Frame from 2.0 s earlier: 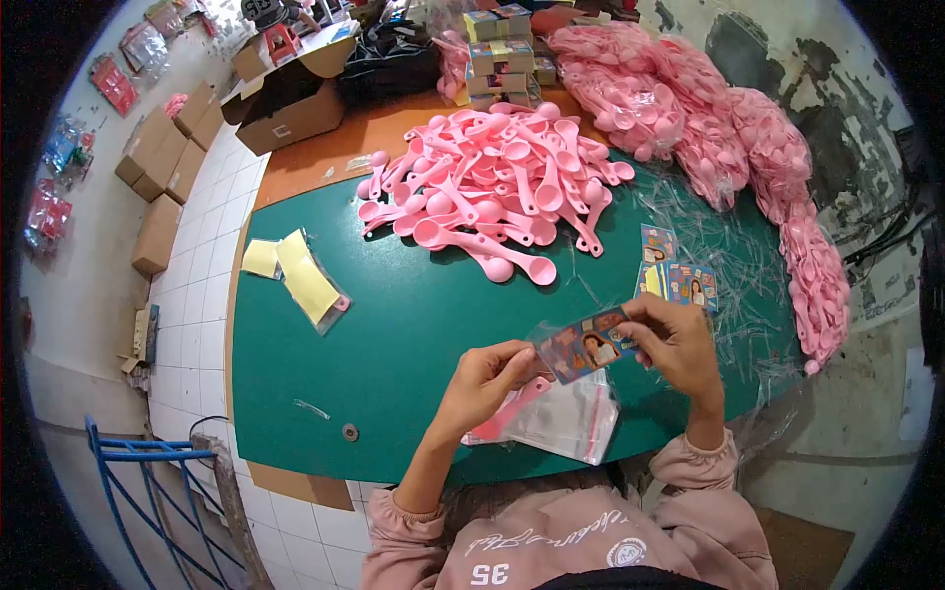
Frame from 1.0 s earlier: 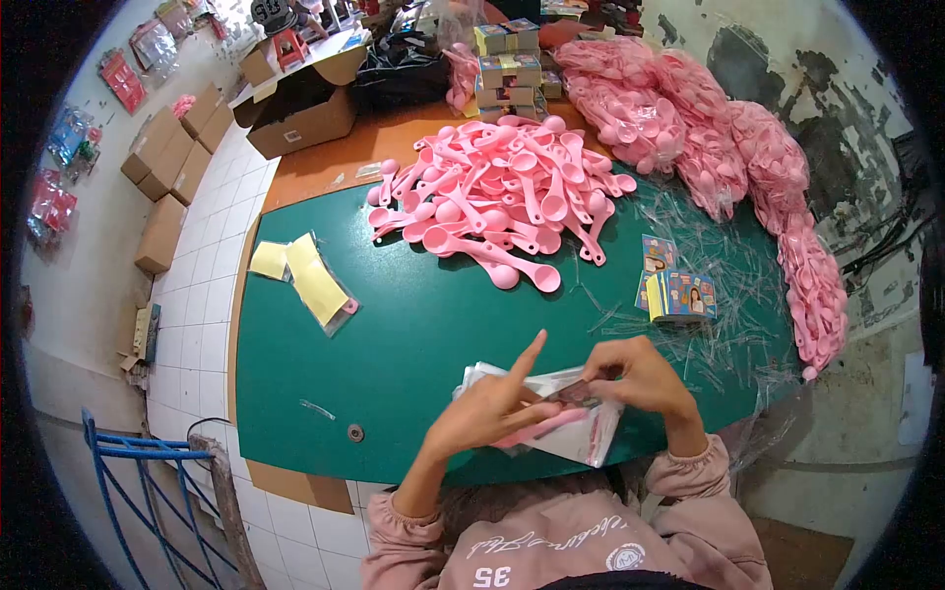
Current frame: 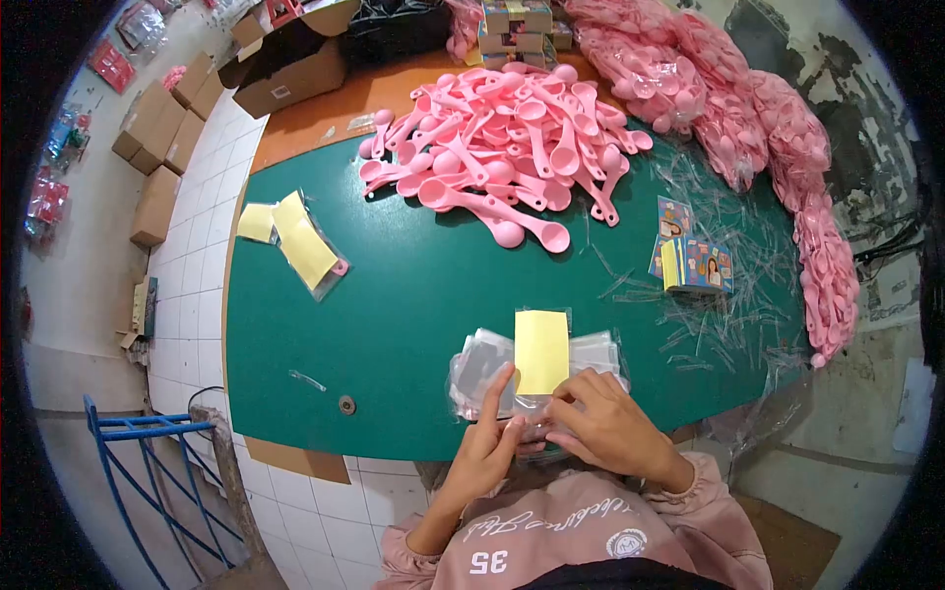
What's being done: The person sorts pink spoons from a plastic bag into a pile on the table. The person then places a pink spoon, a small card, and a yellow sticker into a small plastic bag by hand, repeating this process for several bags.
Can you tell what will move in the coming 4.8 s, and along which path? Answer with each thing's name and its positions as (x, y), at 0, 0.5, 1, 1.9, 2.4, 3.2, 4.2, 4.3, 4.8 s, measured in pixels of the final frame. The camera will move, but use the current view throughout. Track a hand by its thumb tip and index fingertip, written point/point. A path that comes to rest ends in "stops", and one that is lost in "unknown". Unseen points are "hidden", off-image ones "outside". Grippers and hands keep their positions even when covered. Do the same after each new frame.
clear plastic bag: (540, 369) (539, 361) (538, 366) (538, 369) (548, 375) (530, 364) (346, 231) stops
pink plastic spoon: hidden hidden hidden (560, 401) (555, 402) (548, 403) (374, 240) stops
picture card with yellow back: (540, 351) (539, 335) (538, 344) (536, 353) (547, 367) (529, 354) (343, 226) stops
clear plastic bag: hidden hidden hidden hidden hidden hidden hidden (547, 367) (538, 330)
pink plastic spoon: (529, 223) (529, 223) (529, 223) (529, 223) (529, 223) (529, 223) (529, 223) (529, 223) (585, 235)
left hand: (522, 420)/(504, 365) (520, 432)/(501, 378) (519, 425)/(510, 374) (519, 422)/(533, 412) (539, 425)/(532, 416) (512, 401)/(501, 355) (572, 363)/(574, 339) (572, 363)/(571, 340) (554, 317)/(550, 310)
right hand: (553, 438)/(555, 416) (549, 439)/(551, 418) (536, 452)/(540, 436) (572, 414)/(574, 392) (579, 415)/(584, 407) (596, 393)/(596, 370) (720, 258)/(742, 240) (690, 242)/(707, 217) (578, 235)/(567, 186)

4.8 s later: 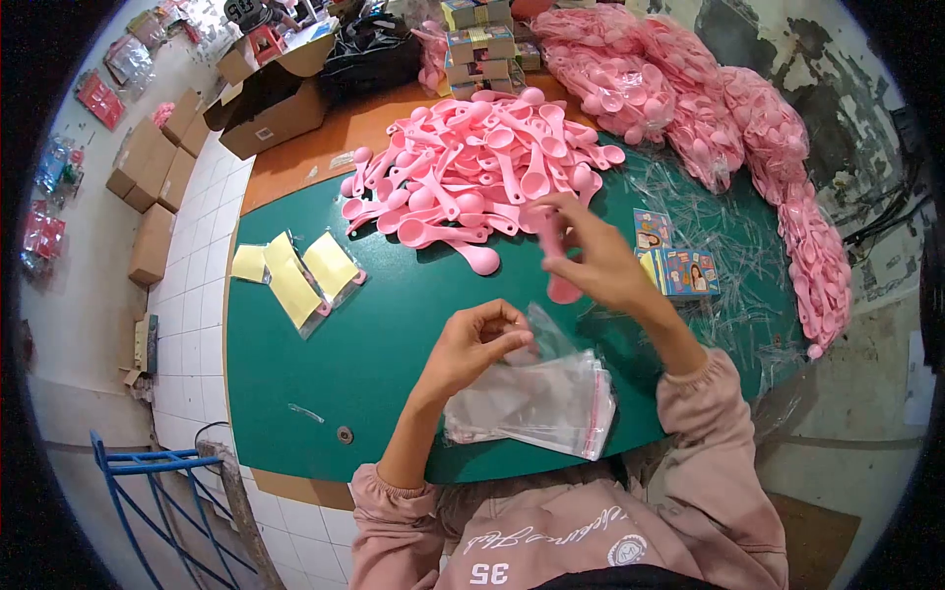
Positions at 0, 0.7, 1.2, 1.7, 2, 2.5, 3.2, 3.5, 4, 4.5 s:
clear plastic bag: (517, 354) (514, 370) (527, 381) (498, 341) (495, 334) (495, 336) (502, 347) (501, 338) (503, 352) (525, 327)
pink plastic spoon: (555, 258) (612, 330) (561, 358) (489, 361) (490, 355) (486, 350) (494, 363) (488, 358) (497, 369) (511, 342)
picture card with yellow back: hidden (689, 271) (689, 271) (694, 273) (696, 273) (569, 267) (570, 299) (556, 287) (545, 322) (512, 318)
left hand: (531, 341)/(527, 333) (532, 345)/(527, 340) (550, 352)/(557, 340) (497, 296)/(526, 313) (493, 289)/(520, 301) (507, 289)/(524, 313) (521, 318)/(529, 330) (505, 301)/(524, 313) (536, 328)/(540, 277) (473, 350)/(480, 289)
right hand: (547, 259)/(533, 212) (642, 324)/(648, 304) (594, 320)/(616, 311) (636, 287)/(633, 263) (716, 261)/(724, 255) (602, 255)/(602, 245) (599, 287)/(594, 268) (599, 288)/(593, 266) (557, 331)/(547, 305) (553, 324)/(559, 313)

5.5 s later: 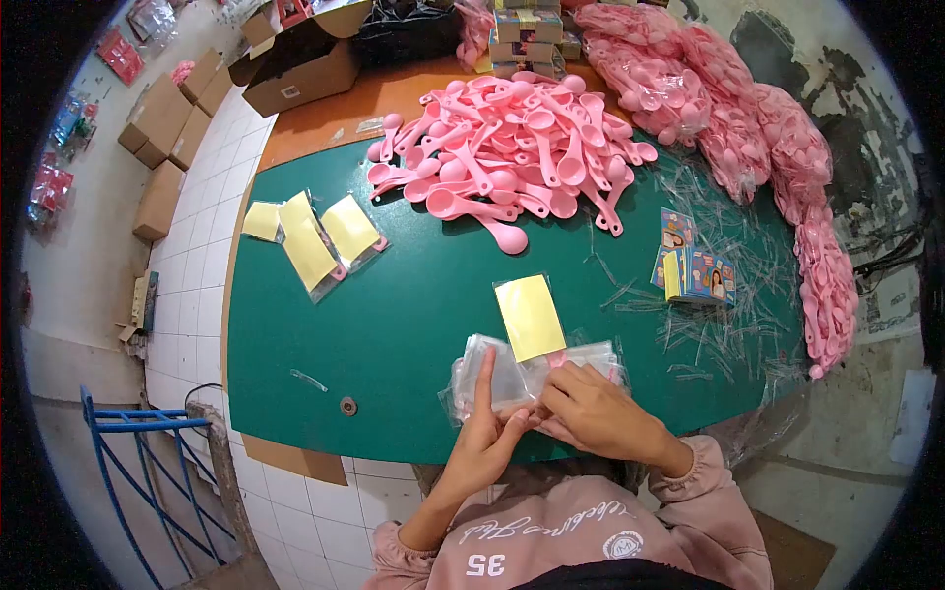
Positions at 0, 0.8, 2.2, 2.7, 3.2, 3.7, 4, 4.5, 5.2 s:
clear plastic bag: (536, 339) (525, 341) (532, 357) (529, 358) (522, 358) (393, 290) stops
pink plastic spoon: (555, 358) (540, 367) (558, 394) (557, 391) (552, 395) (421, 316) stops
picture card with yellow back: (530, 317) (525, 319) (529, 348) (526, 349) (519, 349) (390, 284) stops
clear plastic bag: hidden hidden hidden hidden hidden (547, 381) (541, 380) (519, 345) (536, 347)
pink plastic spoon: (602, 208) (602, 208) (602, 208) (602, 208) (602, 208) (602, 208) (647, 241) (603, 289) (566, 324)
left hand: (523, 411)/(492, 355) (518, 391)/(530, 375) (528, 393)/(518, 389) (525, 398)/(507, 357) (515, 395)/(495, 348) (551, 358)/(545, 327) (548, 352)/(539, 333) (548, 318)/(546, 306) (554, 309)/(563, 299)
right hand: (542, 425)/(548, 408) (781, 260)/(781, 244) (568, 375)/(578, 375) (566, 377)/(564, 354) (571, 381)/(565, 353) (614, 227)/(619, 214) (667, 241)/(671, 228) (650, 272)/(654, 249) (601, 295)/(604, 269)

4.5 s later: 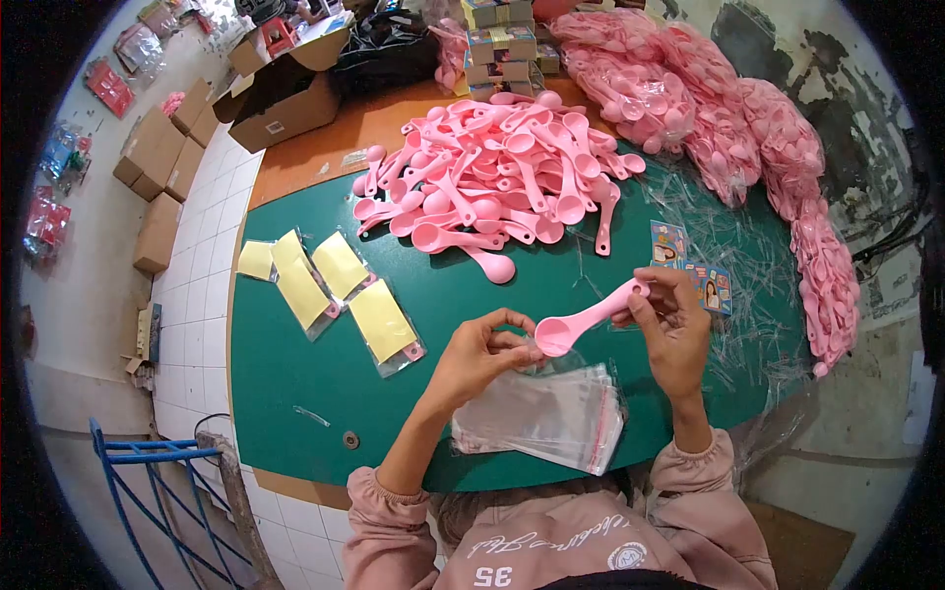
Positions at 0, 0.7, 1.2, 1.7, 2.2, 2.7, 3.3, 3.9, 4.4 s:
clear plastic bag: (509, 376) (526, 377) (525, 368) (527, 364) (525, 387) (522, 387) (524, 407) (572, 370) (526, 357)
pink plastic spoon: (588, 319) (551, 356) (507, 396) (507, 393) (511, 404) (507, 404) (509, 420) (556, 378) (549, 376)
picture card with yellow back: (706, 288) (706, 288) (713, 288) (720, 289) (605, 334) (599, 336) (572, 389) (553, 356) (525, 333)
left hand: (537, 348)/(534, 335) (541, 340)/(551, 327) (525, 333)/(552, 344) (527, 331)/(552, 340) (541, 345)/(560, 358) (538, 343)/(557, 357) (557, 382)/(558, 324) (510, 400)/(493, 330) (513, 434)/(498, 389)
right hand: (636, 297)/(639, 272) (587, 324)/(589, 297) (672, 304)/(669, 276) (730, 282)/(739, 270) (658, 304)/(661, 291) (638, 309)/(642, 301) (575, 391)/(579, 372) (584, 369)/(592, 360) (540, 454)/(539, 431)

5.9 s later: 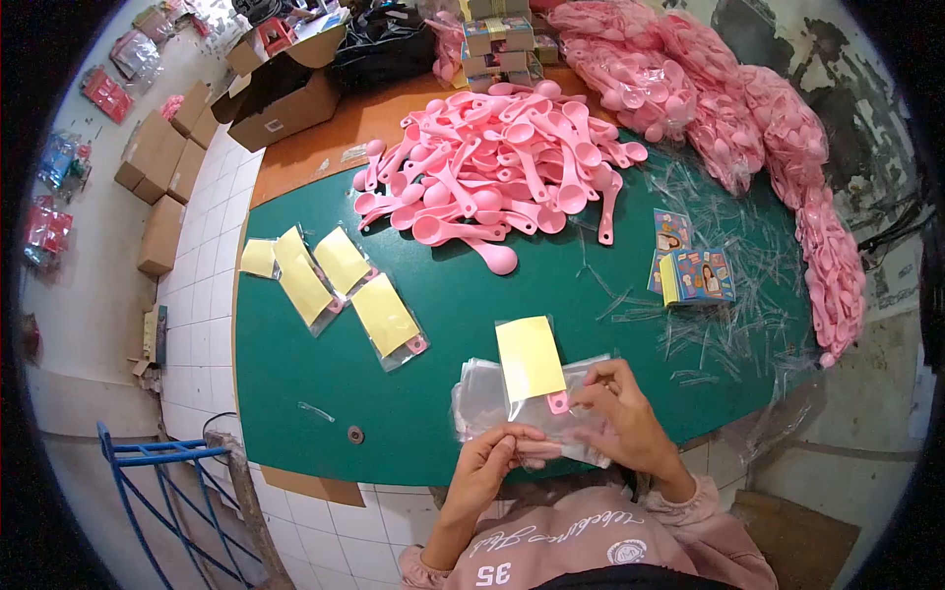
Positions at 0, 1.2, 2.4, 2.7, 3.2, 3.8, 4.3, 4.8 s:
clear plastic bag: (534, 378) (528, 380) (355, 305) stops
pink plastic spoon: (557, 401) (556, 414) (386, 315) stops
picture card with yellow back: (530, 357) (525, 372) (351, 302) stops
clear plastic bag: hidden hidden (546, 400) (531, 405) (518, 417) (523, 426) (538, 416) (510, 379)
pink plastic spoon: (608, 208) (608, 208) (649, 306) (621, 371) (612, 379) (603, 374) (568, 387) (493, 406)
left hand: (509, 436)/(537, 430) (518, 431)/(506, 415) (557, 376)/(552, 363) (560, 389)/(548, 376) (553, 417)/(542, 396) (544, 407)/(542, 386) (547, 389)/(556, 377) (490, 345)/(515, 356)
right hand: (575, 435)/(580, 402) (564, 412)/(561, 381) (690, 307)/(692, 301) (649, 359)/(657, 353) (634, 382)/(646, 375) (653, 367)/(671, 350) (604, 362)/(614, 344) (715, 263)/(731, 248)

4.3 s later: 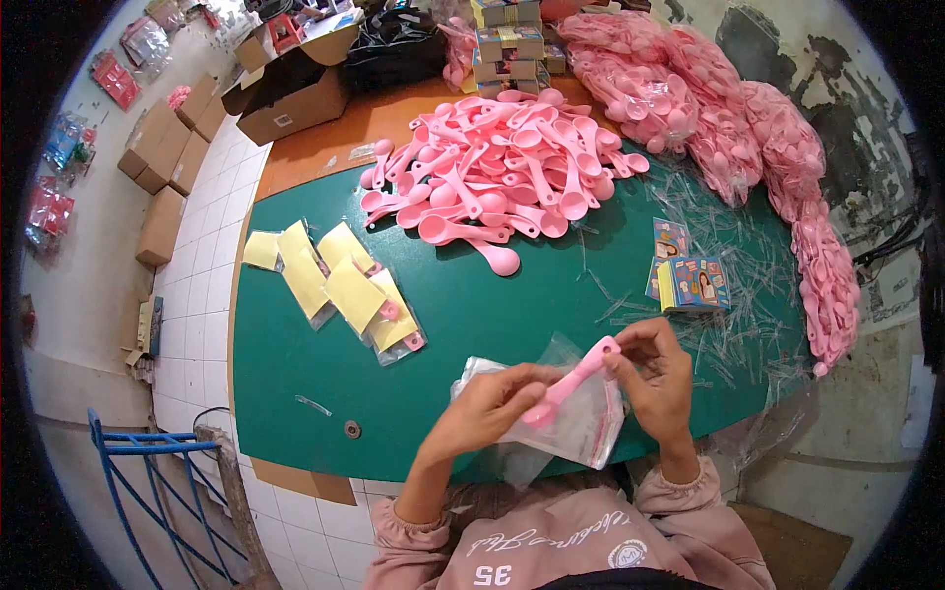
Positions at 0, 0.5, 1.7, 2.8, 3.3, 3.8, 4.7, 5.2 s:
clear plastic bag: (537, 413) (512, 374) (555, 405) (517, 360) (513, 372) stops
pink plastic spoon: (570, 382) (496, 399) (549, 424) (541, 374) (538, 392) (532, 398) (528, 400) (537, 391)
picture card with yellow back: (700, 283) (699, 282) (584, 385) (510, 341) (509, 352) stops
left hand: (547, 386)/(555, 375) (493, 340)/(517, 352) (553, 389)/(550, 344) (516, 434)/(495, 386) (517, 439)/(503, 394) (512, 436)/(516, 415) (510, 434)/(510, 402) (510, 429)/(526, 421)
right hand: (604, 360)/(613, 343) (712, 271)/(727, 257) (586, 392)/(578, 367) (546, 446)/(538, 430) (536, 457)/(539, 442) (738, 309)/(743, 303) (551, 469)/(545, 455) (626, 398)/(630, 358)

